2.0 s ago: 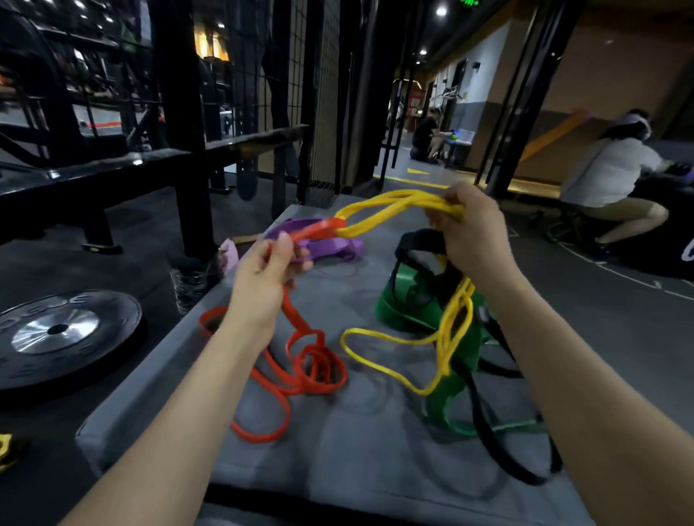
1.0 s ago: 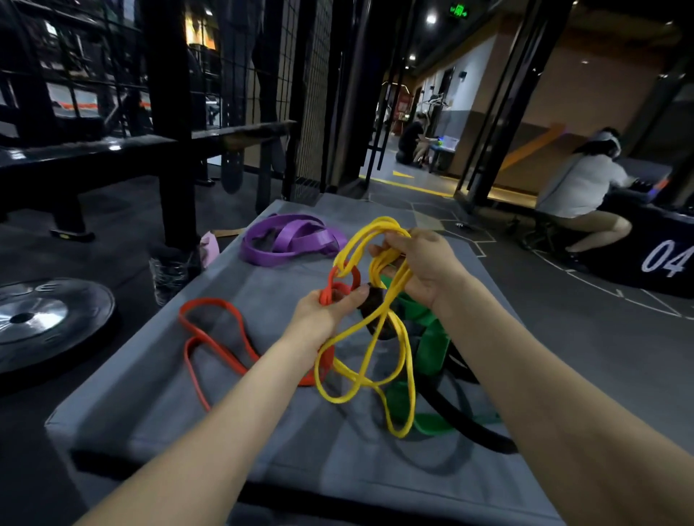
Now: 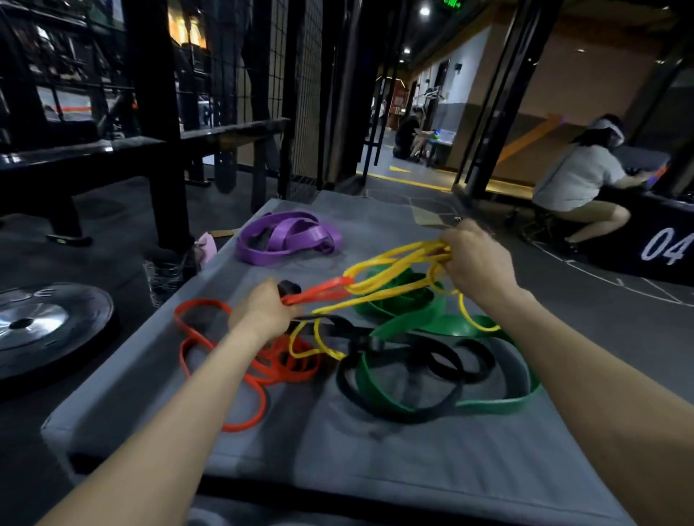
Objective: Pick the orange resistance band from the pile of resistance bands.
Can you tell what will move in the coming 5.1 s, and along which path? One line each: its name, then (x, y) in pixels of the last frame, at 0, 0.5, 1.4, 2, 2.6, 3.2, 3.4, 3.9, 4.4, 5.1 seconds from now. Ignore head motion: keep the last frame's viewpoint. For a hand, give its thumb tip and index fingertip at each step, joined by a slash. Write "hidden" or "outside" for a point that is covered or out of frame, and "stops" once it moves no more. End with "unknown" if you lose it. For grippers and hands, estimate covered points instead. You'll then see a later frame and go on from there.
orange resistance band: (276, 358) (277, 351) (257, 362) (250, 374) (257, 364) (280, 367) (291, 361) (276, 363) (302, 299) (290, 314)
yellow resistance band: (390, 277) (379, 254) (314, 342) (327, 342) (330, 332) (408, 291) (429, 293) (372, 306) (386, 248) (406, 165)
left hand: (304, 304)/(284, 295) (280, 263)/(293, 263) (251, 356)/(246, 304) (263, 344)/(265, 339) (262, 321)/(255, 319) (317, 281)/(314, 283) (346, 254)/(337, 261) (344, 198)/(341, 210) (407, 94)/(406, 92) (305, 144)/(318, 145)
right hand: (452, 254)/(449, 250) (409, 239)/(411, 228) (346, 349)/(337, 328) (344, 299)/(352, 303) (355, 318)/(364, 326) (482, 195)/(472, 208) (513, 167)/(499, 183) (468, 213)/(470, 229) (366, 202)/(368, 188) (448, 171)/(452, 184)

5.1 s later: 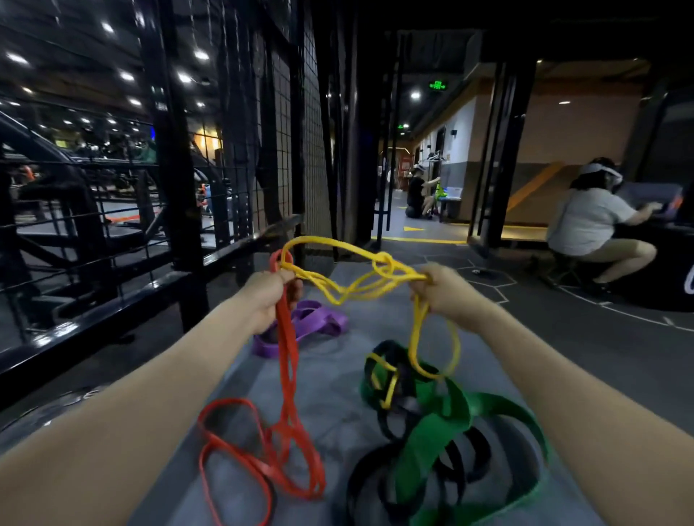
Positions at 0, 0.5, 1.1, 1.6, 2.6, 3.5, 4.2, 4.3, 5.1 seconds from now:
orange resistance band: (286, 423) (373, 448) (334, 440) (339, 446) (334, 443) (310, 451) (242, 465) (239, 462) (231, 453)
yellow resistance band: (374, 280) (396, 295) (353, 278) (331, 276) (335, 327) (337, 376) (332, 366) (329, 366) (307, 409)
black resistance band: (401, 456) (401, 456) (379, 415) (392, 426) (446, 423) (421, 481) stops
left hand: (292, 274)/(300, 278) (419, 322)/(413, 313) (371, 274)/(369, 278) (349, 273)/(343, 280) (336, 322)/(327, 327) (353, 372)/(337, 365) (237, 370)/(236, 381) (229, 371)/(228, 378) (239, 354)/(241, 355)
right hand: (409, 280)/(414, 291) (390, 281)/(402, 293) (382, 369)/(376, 370) (362, 350)/(359, 353) (462, 336)/(462, 340) (345, 341)/(349, 347) (406, 352)/(393, 348) (406, 350)/(394, 347) (361, 384)/(358, 391)

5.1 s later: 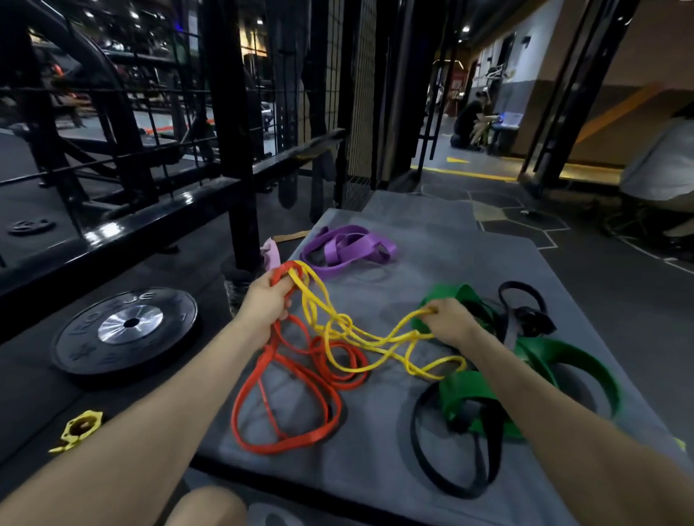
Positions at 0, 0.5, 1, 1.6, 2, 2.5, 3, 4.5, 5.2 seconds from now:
orange resistance band: (291, 367) (308, 367) (316, 369) (314, 371) (306, 368) (320, 361) (319, 372) (304, 379) (296, 377)
yellow resistance band: (363, 334) (374, 341) (402, 329) (423, 318) (423, 293) (422, 288) (394, 322) (414, 284) (421, 291)
left hand: (297, 271)/(300, 273) (362, 241)/(368, 247) (366, 244)/(372, 250) (335, 231)/(343, 238) (307, 211)/(316, 221) (314, 208)/(332, 215) (341, 210)/(358, 223) (341, 252)/(345, 264) (357, 264)/(325, 258)
right hand: (423, 315)/(420, 322) (345, 290)/(368, 243) (395, 261)/(396, 267) (441, 291)/(443, 298) (457, 266)/(465, 274) (456, 224)/(460, 233) (440, 256)/(437, 255) (505, 262)/(501, 268) (496, 275)/(492, 287)

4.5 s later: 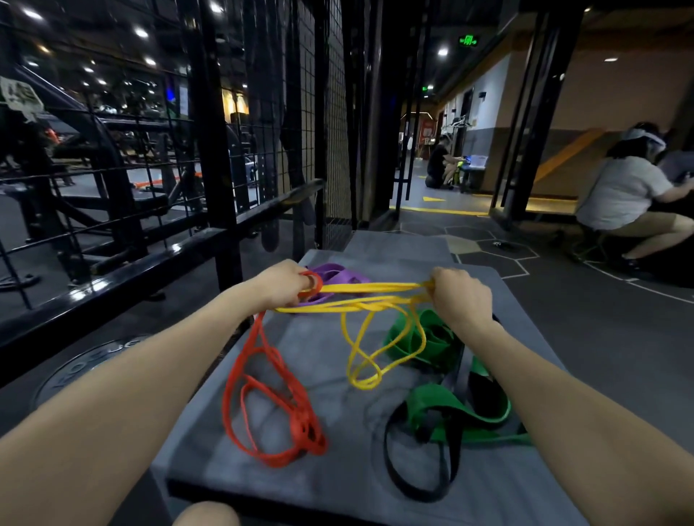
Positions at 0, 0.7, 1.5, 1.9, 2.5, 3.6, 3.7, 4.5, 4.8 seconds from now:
orange resistance band: (280, 396) (273, 396) (273, 401) (273, 399) (273, 403) (269, 380) (267, 380) (283, 403) (278, 395)
yellow resistance band: (374, 309) (381, 316) (393, 313) (407, 324) (409, 329) (431, 369) (428, 365) (430, 361) (426, 357)
left hand: (309, 286)/(312, 294) (322, 295)/(297, 291) (304, 280)/(298, 284) (289, 278)/(284, 282) (306, 281)/(288, 284) (423, 338)/(408, 342) (418, 341)/(413, 343) (448, 344)/(436, 345) (433, 340)/(420, 342)
right hand: (445, 287)/(442, 292) (441, 298)/(438, 308) (450, 311)/(450, 306) (491, 316)/(496, 317) (482, 321)/(477, 319) (468, 303)/(448, 305) (469, 303)/(450, 304) (475, 302)/(457, 300) (463, 302)/(448, 296)

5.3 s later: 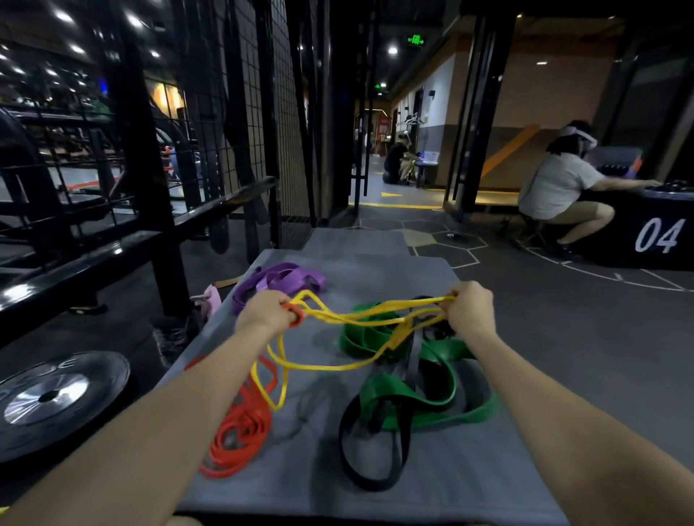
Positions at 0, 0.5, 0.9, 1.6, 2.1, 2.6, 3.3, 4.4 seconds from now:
orange resistance band: (241, 423) (239, 416) (241, 411) (263, 424) stops
yellow resistance band: (363, 323) (331, 352) (310, 382) (316, 327) (342, 297) (325, 271) (330, 257) (356, 291)
left hand: (298, 317)/(294, 317) (317, 281)/(315, 287) (319, 257)/(322, 270) (322, 290)/(327, 287) (349, 251)/(362, 256) (309, 282)/(313, 283) (321, 213)/(330, 213) (317, 283)/(311, 278)
right hand: (456, 306)/(449, 310) (413, 318)/(402, 296) (313, 301)/(308, 300) (333, 211)/(325, 219) (347, 189)/(341, 198) (418, 235)/(415, 249) (315, 271)/(321, 261) (362, 282)/(373, 283)

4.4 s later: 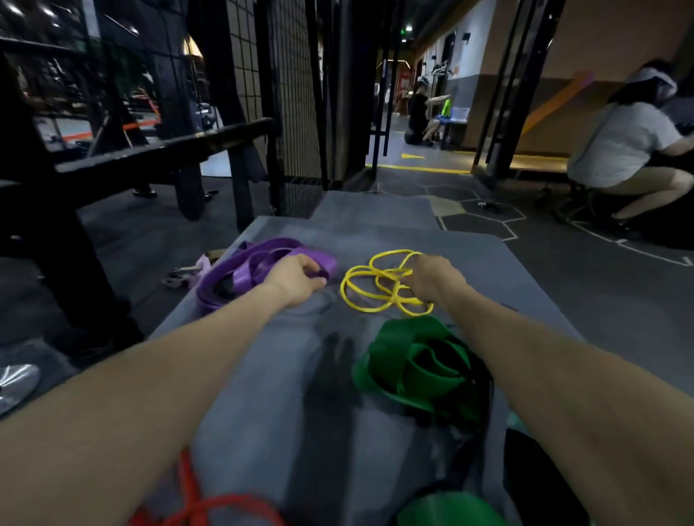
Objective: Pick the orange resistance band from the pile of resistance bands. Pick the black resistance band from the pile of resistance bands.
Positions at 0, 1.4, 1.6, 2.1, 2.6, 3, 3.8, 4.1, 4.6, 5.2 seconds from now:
orange resistance band: (201, 504) outside outside (223, 501) (217, 354) (216, 390) (202, 399) stops
yellow resistance band: (382, 284) (397, 283) stops
black resistance band: (493, 434) (493, 434) (493, 434) (493, 434) (493, 434) (493, 434) (488, 478) (475, 474) (413, 469) (428, 448)
green resistance band: (423, 385) (423, 385) (423, 385) (423, 385) (423, 385) (423, 385) (430, 356) (425, 362) (414, 375) (417, 385)
left hand: (323, 278)/(314, 268) outside/(116, 493) outside/(79, 476) (136, 516)/(146, 479) (167, 336)/(174, 316) (179, 366)/(194, 366) outside/(452, 485) outside/(438, 472) outside/(379, 484) outside/(373, 516)
right hand: (394, 277)/(411, 279) outside outside (228, 502)/(237, 498) (207, 317)/(240, 307) (233, 392)/(272, 340) outside/(547, 512) outside/(507, 524) (447, 520)/(433, 486) (461, 455)/(444, 430)

